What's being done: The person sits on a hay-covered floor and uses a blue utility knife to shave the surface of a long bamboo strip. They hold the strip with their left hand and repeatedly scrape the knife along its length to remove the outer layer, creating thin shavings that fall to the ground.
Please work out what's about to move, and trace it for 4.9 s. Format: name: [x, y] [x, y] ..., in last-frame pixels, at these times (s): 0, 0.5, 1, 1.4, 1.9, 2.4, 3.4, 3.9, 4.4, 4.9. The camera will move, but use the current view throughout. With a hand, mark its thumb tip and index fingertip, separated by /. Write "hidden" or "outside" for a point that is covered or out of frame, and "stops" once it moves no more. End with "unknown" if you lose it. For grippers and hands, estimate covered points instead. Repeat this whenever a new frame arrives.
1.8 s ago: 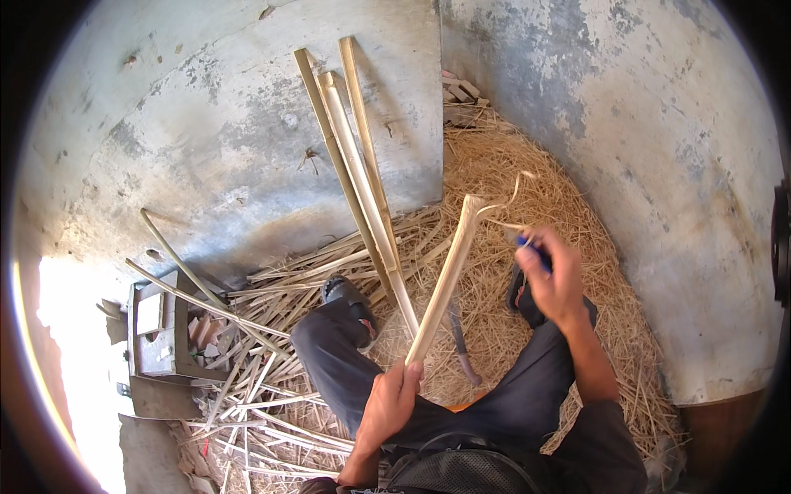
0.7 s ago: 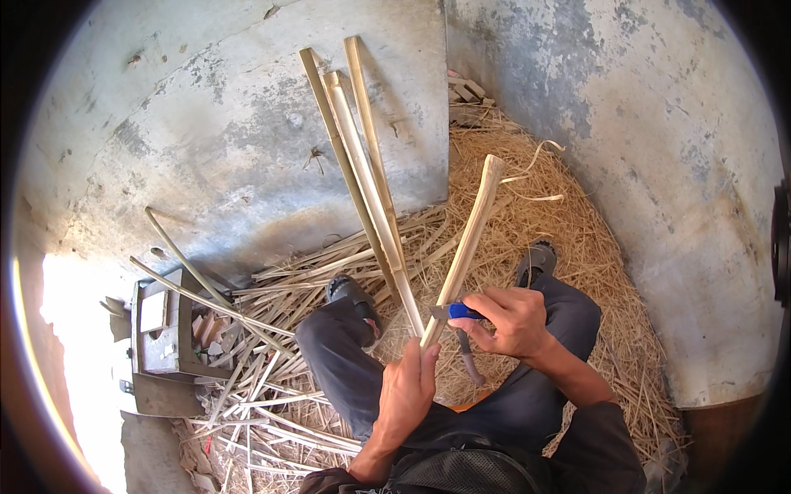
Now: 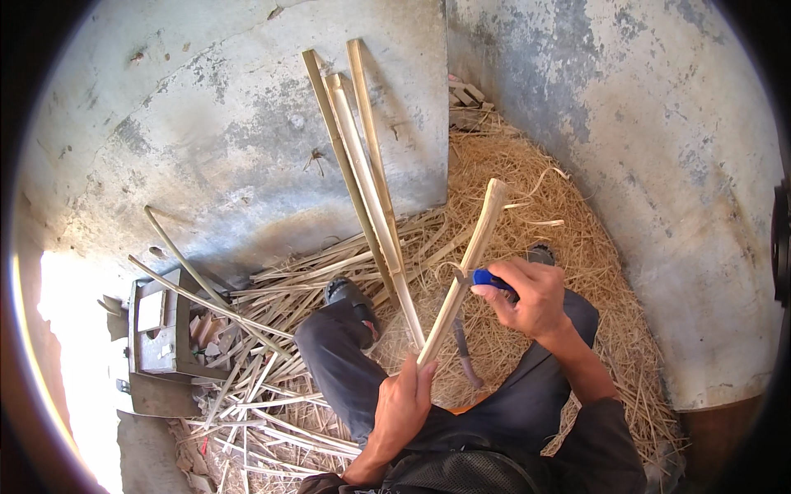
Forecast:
long pale bamboo strip: [457, 290] [459, 317] [442, 299] [459, 303] [448, 300] [443, 301] [455, 306] [453, 293] [449, 228] [456, 220]
blue utility knife: [487, 279] [548, 210] [511, 260] [551, 237] [536, 217] [553, 196] [519, 229] [513, 215] [460, 296] [456, 304]
left hand: [432, 366]/[421, 369] [426, 386]/[417, 392] [420, 352]/[423, 373] [431, 357]/[431, 380] [423, 353]/[426, 376] [416, 351]/[423, 376] [417, 351]/[447, 355] [402, 366]/[408, 397] [423, 328]/[421, 344] [431, 324]/[423, 328]
right hand: [469, 292]/[485, 275] [527, 213]/[537, 210] [505, 267]/[499, 260] [514, 232]/[519, 212] [503, 211]/[504, 207] [531, 185]/[521, 198] [489, 239]/[487, 245] [508, 222]/[499, 229] [452, 312]/[460, 289] [450, 318]/[459, 295]

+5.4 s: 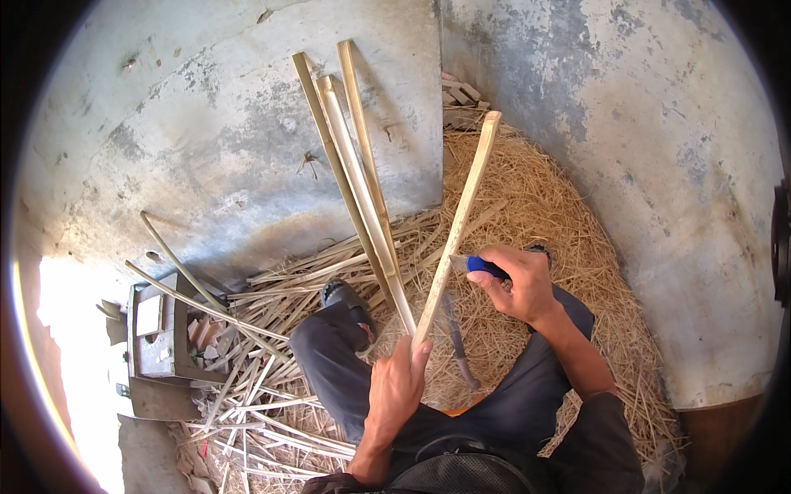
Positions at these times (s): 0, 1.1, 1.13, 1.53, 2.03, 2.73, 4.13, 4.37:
long pale bamboo strip: [451, 247] [459, 273] [460, 276] [455, 289] [441, 267] [447, 273] [461, 304] [462, 299]
blue utility knife: [481, 266] [509, 229] [514, 223] [543, 208] [452, 308] [463, 297] [511, 249] [508, 253]
left hand: [427, 345]/[415, 354] [427, 372]/[415, 381] [426, 373]/[415, 382] [409, 381]/[411, 401] [405, 363]/[411, 395] [417, 369]/[415, 384] [397, 367]/[444, 380] [415, 338]/[447, 368]
right hand: [468, 275]/[477, 259] [501, 229]/[507, 218] [503, 226]/[508, 214] [534, 207]/[530, 207] [441, 322]/[455, 305] [450, 310]/[466, 293] [482, 258]/[474, 252] [482, 259]/[475, 255]

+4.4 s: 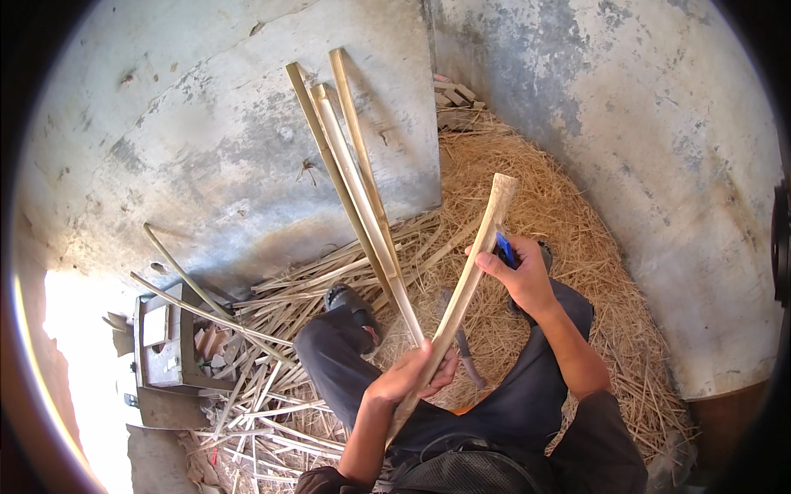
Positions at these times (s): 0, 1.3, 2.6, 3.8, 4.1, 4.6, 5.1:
long pale bamboo strip: [461, 296] [442, 262] [438, 278] [441, 274] [443, 276] [442, 305] [446, 328]
blue utility knife: [504, 248] [447, 307] [455, 313] [447, 329] [455, 319] [506, 245] [576, 185]
left hand: [416, 336]/[450, 366] [428, 332]/[416, 338] [411, 354]/[407, 362] [423, 356]/[410, 362] [422, 360]/[409, 364] [419, 381]/[406, 388] [411, 391]/[413, 408]
right hand: [478, 256]/[472, 252] [438, 322]/[450, 303] [445, 327]/[457, 309] [440, 341]/[452, 322] [448, 330]/[462, 310] [489, 254]/[504, 240] [565, 178]/[563, 183]

